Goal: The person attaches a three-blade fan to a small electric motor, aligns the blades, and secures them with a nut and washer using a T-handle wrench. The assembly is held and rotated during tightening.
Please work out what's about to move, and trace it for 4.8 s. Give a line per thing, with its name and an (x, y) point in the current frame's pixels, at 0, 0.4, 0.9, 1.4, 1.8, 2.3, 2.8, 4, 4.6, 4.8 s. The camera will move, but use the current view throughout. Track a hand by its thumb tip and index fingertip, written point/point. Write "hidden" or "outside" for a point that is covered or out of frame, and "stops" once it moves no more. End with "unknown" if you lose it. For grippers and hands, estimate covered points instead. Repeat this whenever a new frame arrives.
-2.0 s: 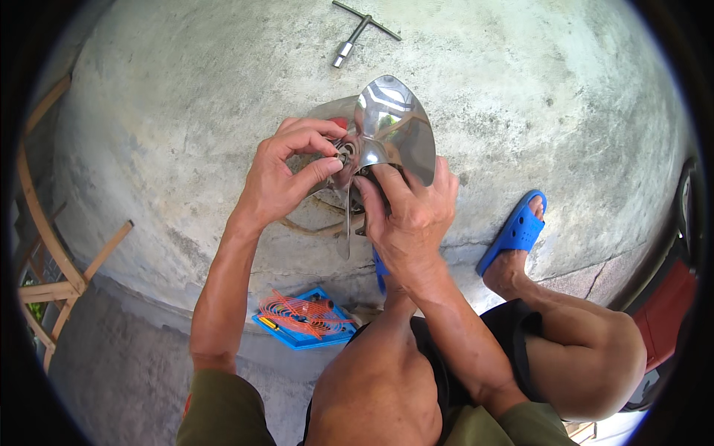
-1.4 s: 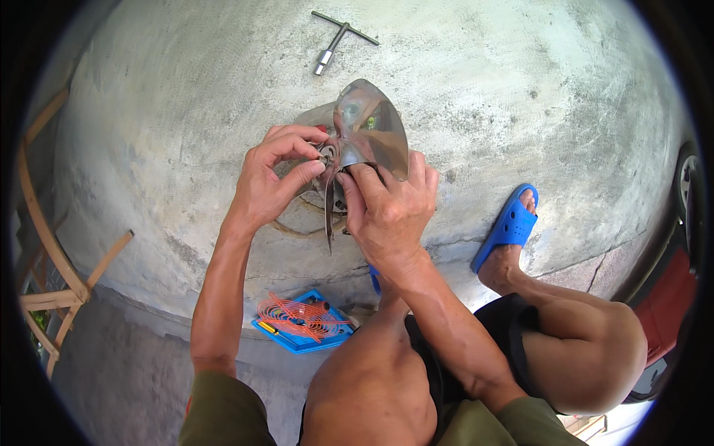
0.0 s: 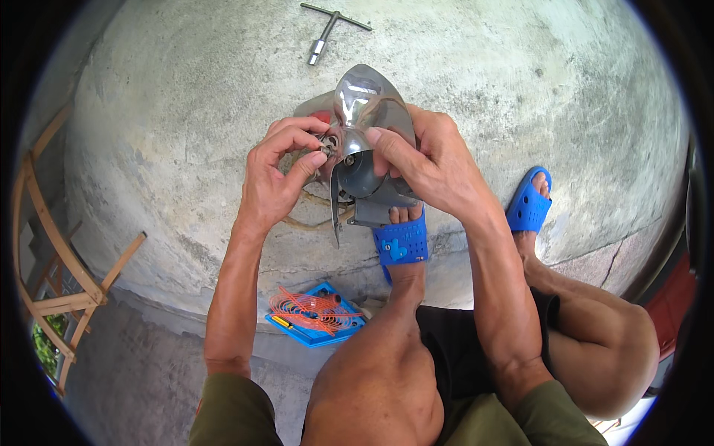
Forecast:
grey electric motor: (374, 178) (379, 184) (371, 180) (359, 178) hidden hidden hidden (369, 182) (377, 187) (367, 185)
small metal nut: (326, 147) (323, 145) (323, 146) (323, 149) (323, 147) hidden hidden (324, 148) (336, 160) (330, 156)
left hand: (321, 158)/(318, 152) (317, 151)/(319, 145) (325, 161)/(321, 125) (315, 180)/(331, 110) (318, 173)/(320, 128) (316, 164)/(325, 132) (322, 182)/(324, 140) (317, 176)/(322, 134) (315, 193)/(335, 147) (311, 194)/(331, 144)
right hand: (371, 136)/(376, 146) (405, 144)/(393, 151) (363, 162)/(382, 146) (349, 179)/(366, 153) (346, 162)/(355, 154) (347, 162)/(357, 152) (349, 166)/(360, 160) (375, 156)/(374, 140) (364, 177)/(390, 137) (365, 191)/(375, 150)

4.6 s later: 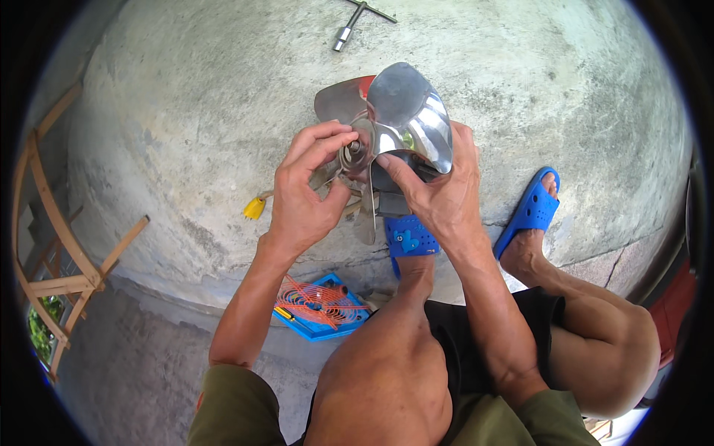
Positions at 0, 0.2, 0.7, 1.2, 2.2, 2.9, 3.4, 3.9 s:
shiny three-blade metal fan: (382, 127) (378, 122) (377, 114) (369, 115) (377, 127) (376, 135) (373, 130) (371, 130)
small metal nut: (355, 146) (349, 141) (347, 133) (342, 134) hidden hidden hidden hidden
left hand: (331, 179)/(355, 133) (327, 179)/(352, 129) (340, 152)/(343, 119) (330, 147)/(339, 124) (333, 176)/(351, 140) (337, 183)/(352, 146) (338, 180)/(351, 144) (343, 177)/(348, 142)
right hand: (383, 163)/(411, 125) (383, 178)/(396, 137) (367, 151)/(376, 136) (360, 147)/(374, 149) (375, 163)/(381, 158) (385, 172)/(383, 160) (375, 170)/(380, 165) (384, 174)/(384, 157)

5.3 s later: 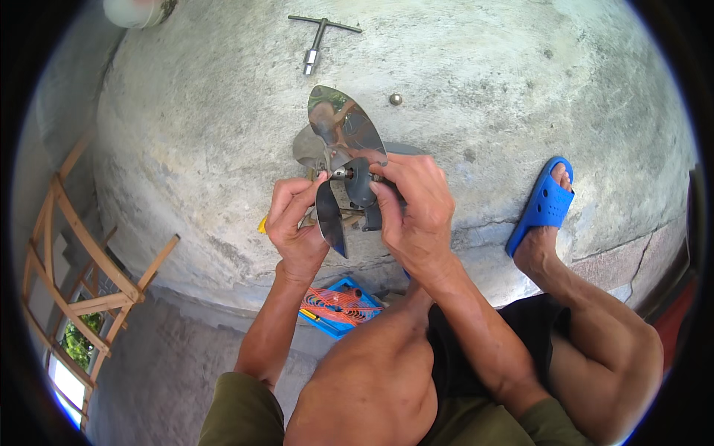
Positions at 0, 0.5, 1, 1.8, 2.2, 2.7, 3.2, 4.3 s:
left hand: (328, 194)/(323, 175) (333, 201)/(326, 178) (334, 204)/(326, 176) (316, 175)/(321, 166) (313, 175)/(320, 169) (318, 178)/(323, 167) stops
right hand: (378, 185)/(377, 168) (378, 187)/(377, 170) (377, 187)/(379, 170) (405, 113)/(379, 127) (361, 139)/(381, 160) (359, 138)/(382, 159) (357, 137)/(382, 161) (359, 117)/(377, 153)

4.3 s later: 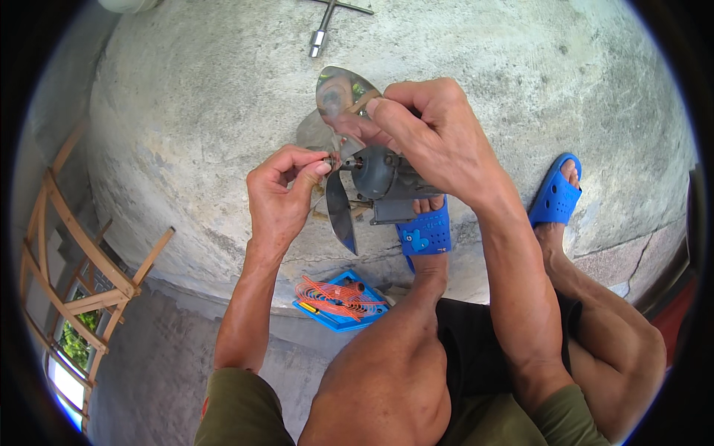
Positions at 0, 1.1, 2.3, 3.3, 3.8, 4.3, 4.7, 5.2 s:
right hand: (372, 102)/(391, 142) (382, 115)/(386, 135) (377, 114)/(384, 147) (373, 111)/(387, 139) (381, 109)/(383, 137) (372, 110)/(393, 143) (380, 112)/(391, 140) (380, 113)/(385, 140)

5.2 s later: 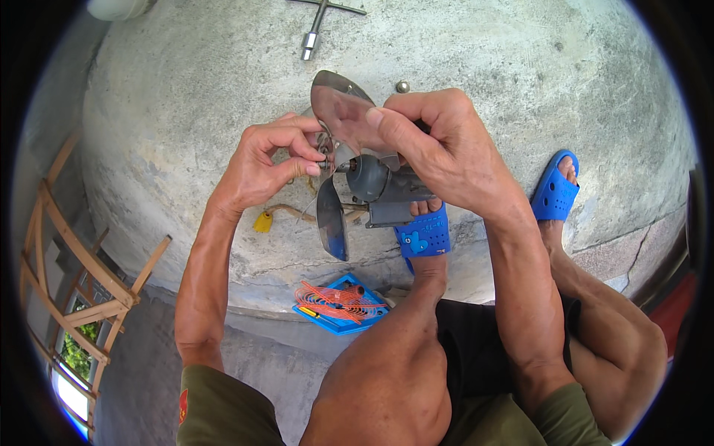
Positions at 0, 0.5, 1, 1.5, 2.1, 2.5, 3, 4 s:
shiny three-blade metal fan: (337, 145) (339, 145) (341, 145) (349, 141) (355, 139) stops
left hand: (315, 176)/(312, 164) (316, 173)/(314, 162) (313, 172)/(312, 163) (315, 169)/(316, 160) (317, 166)/(322, 158) stops
right hand: (375, 117)/(381, 144) (374, 113)/(384, 152) (434, 160)/(438, 153) (394, 197)/(380, 174) (364, 186)/(360, 170) (363, 178)/(360, 164) (358, 175)/(356, 168) (353, 176)/(363, 180)

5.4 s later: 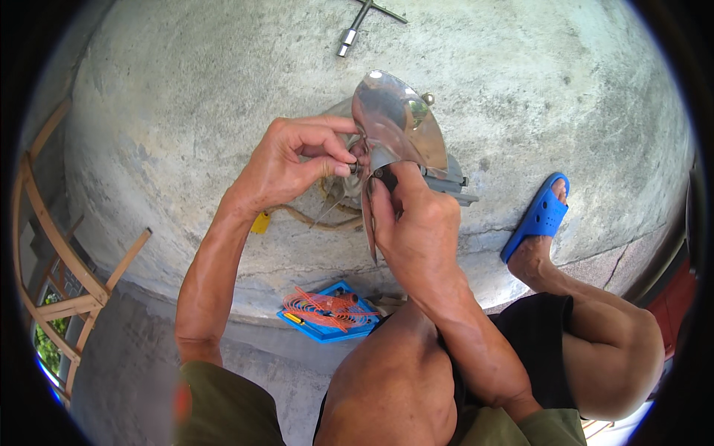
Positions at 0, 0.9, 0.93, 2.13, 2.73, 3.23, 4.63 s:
T-handle socket wrench: (357, 22) (357, 22) (357, 22) (357, 22) (357, 22) (357, 22) (425, 205)
right hand: (375, 181)/(388, 192) (377, 182)/(382, 181) (377, 182)/(383, 181) (374, 183)/(381, 188) (441, 177)/(441, 172) (375, 14)/outside (448, 224)/(441, 208)

